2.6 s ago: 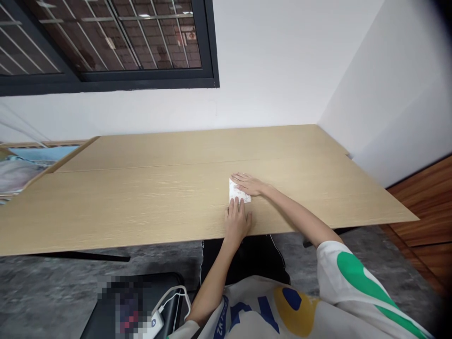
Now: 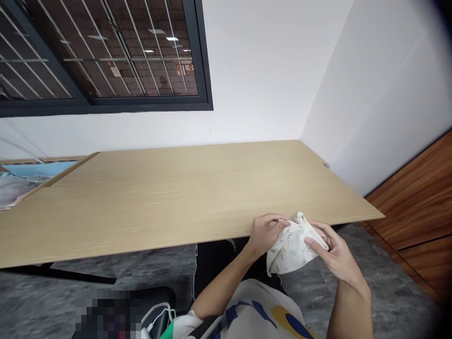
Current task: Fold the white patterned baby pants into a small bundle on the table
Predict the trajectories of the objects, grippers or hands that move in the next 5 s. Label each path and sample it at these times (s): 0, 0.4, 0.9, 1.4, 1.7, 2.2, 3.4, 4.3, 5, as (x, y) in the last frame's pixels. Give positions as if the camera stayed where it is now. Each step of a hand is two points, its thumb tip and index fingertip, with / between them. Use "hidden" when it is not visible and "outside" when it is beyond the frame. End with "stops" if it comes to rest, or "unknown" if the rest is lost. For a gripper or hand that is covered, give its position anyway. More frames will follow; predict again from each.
white patterned baby pants: (294, 245) (267, 224) (239, 199) (232, 196) (232, 192) (231, 190) (231, 189) (216, 201) (216, 197)
left hand: (289, 222)/(289, 221) (239, 197)/(239, 195) (214, 179)/(212, 177) (214, 177)/(215, 178) (218, 173)/(215, 173) (214, 172)/(215, 173) (259, 216)/(257, 222) (204, 229)/(202, 239) (217, 232)/(216, 229)
right hand: (307, 239)/(305, 223) (300, 222)/(296, 213) (256, 175)/(255, 175) (244, 174)/(243, 175) (243, 171)/(242, 171) (242, 170)/(241, 170) (242, 170)/(242, 170) (208, 171)/(209, 168) (207, 220)/(197, 217)

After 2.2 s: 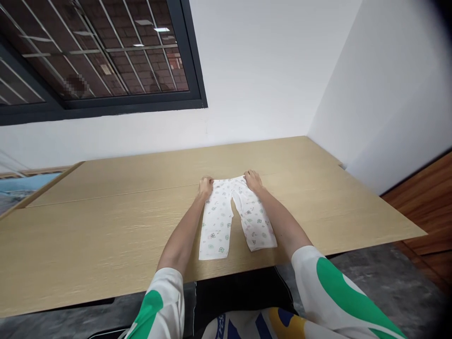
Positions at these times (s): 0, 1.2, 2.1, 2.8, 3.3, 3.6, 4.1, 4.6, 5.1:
white patterned baby pants: (234, 201) (233, 202) (217, 222) (216, 218) (216, 218) (216, 218) (216, 219) (216, 218) (219, 224)
left hand: (212, 181)/(214, 182) (270, 240)/(267, 247) (203, 262)/(201, 276) (220, 265)/(218, 260) (226, 272)/(220, 254) (227, 273)/(220, 254) (217, 261)/(211, 254) (206, 263)/(203, 273) (220, 277)/(220, 265)
right hand: (245, 176)/(244, 176) (245, 176)/(245, 176) (206, 181)/(207, 177) (205, 251)/(193, 245) (210, 218)/(203, 209) (211, 197)/(207, 190) (213, 199)/(208, 195) (225, 243)/(232, 251) (236, 278)/(226, 260)

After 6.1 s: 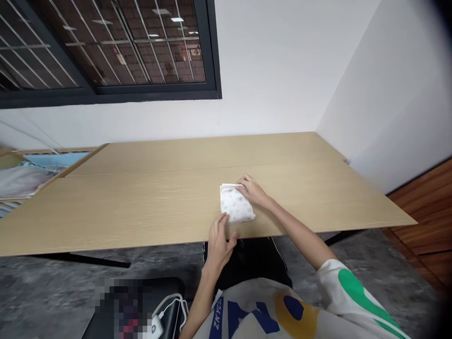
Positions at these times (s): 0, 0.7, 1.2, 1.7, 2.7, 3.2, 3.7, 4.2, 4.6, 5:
white patterned baby pants: (236, 203) (235, 203) (235, 203) (234, 203) (241, 203) (239, 200) (242, 202) (243, 202) (243, 201) (241, 181)
left hand: (233, 230)/(228, 215) (245, 234)/(238, 222) (245, 234)/(238, 218) (236, 233)/(236, 222) (242, 227)/(240, 214) (246, 213)/(240, 198) (248, 213)/(235, 197) (247, 214)/(233, 198) (233, 210)/(233, 197) (235, 191)/(228, 184)
right hand: (237, 187)/(234, 187) (224, 228)/(214, 220) (227, 204)/(221, 195) (241, 228)/(236, 213) (248, 196)/(244, 194) (241, 204)/(235, 195) (248, 212)/(245, 193) (250, 213)/(247, 193) (253, 204)/(244, 194) (244, 174)/(247, 168)

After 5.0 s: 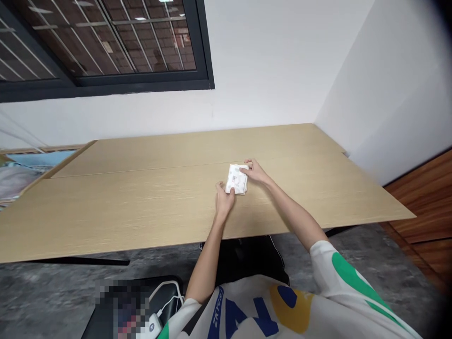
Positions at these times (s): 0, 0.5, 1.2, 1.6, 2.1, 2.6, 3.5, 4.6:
white patterned baby pants: (237, 179) (235, 174) (235, 177) (238, 178) (285, 209) (381, 277) (308, 238) (236, 181)
left hand: (231, 190)/(223, 182) (246, 192)/(238, 182) (243, 190)/(237, 182) (233, 183)/(229, 184) (280, 218)/(277, 214) (398, 317)/(391, 280) (288, 203)/(284, 195) (214, 161)/(214, 162)
right hand: (239, 171)/(243, 165) (227, 176)/(223, 171) (236, 168)/(234, 160) (239, 173)/(239, 169) (287, 200)/(288, 198) (376, 246)/(381, 248) (331, 215)/(322, 196) (248, 159)/(244, 159)

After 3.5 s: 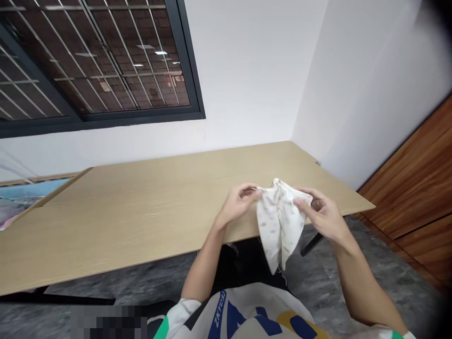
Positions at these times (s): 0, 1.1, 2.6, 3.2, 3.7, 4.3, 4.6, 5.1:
white patterned baby pants: (281, 218) (229, 193) (214, 200) (212, 196) (212, 196) (218, 199) (221, 202) (228, 212)
left hand: (263, 194)/(263, 191) (207, 177)/(208, 178) (202, 223)/(205, 230) (220, 233)/(217, 226) (219, 232)/(217, 221) (229, 234)/(227, 221) (231, 244)/(234, 234) (231, 247)/(238, 242)
right hand: (294, 200)/(291, 189) (238, 173)/(235, 173) (213, 172)/(212, 168) (199, 227)/(190, 219) (208, 189)/(206, 183) (212, 181)/(208, 174) (229, 209)/(225, 209) (246, 244)/(239, 248)

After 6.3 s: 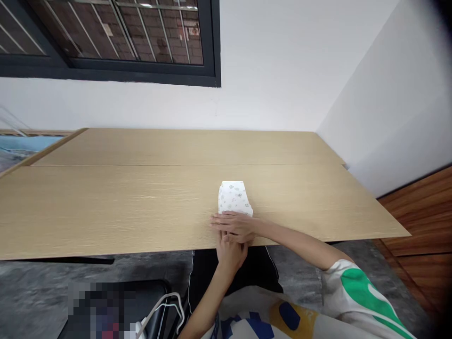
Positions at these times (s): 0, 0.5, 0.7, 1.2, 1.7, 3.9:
white patterned baby pants: (234, 201) (234, 201) (234, 201) (238, 220) (243, 214) (241, 184)
left hand: (246, 236)/(238, 220) (246, 234)/(238, 217) (245, 234)/(238, 217) (228, 245)/(231, 238) (231, 247)/(234, 242) (232, 191)/(228, 183)
right hand: (223, 239)/(208, 226) (225, 203)/(218, 192) (228, 193)/(222, 182) (252, 253)/(240, 228) (255, 217)/(251, 214) unknown

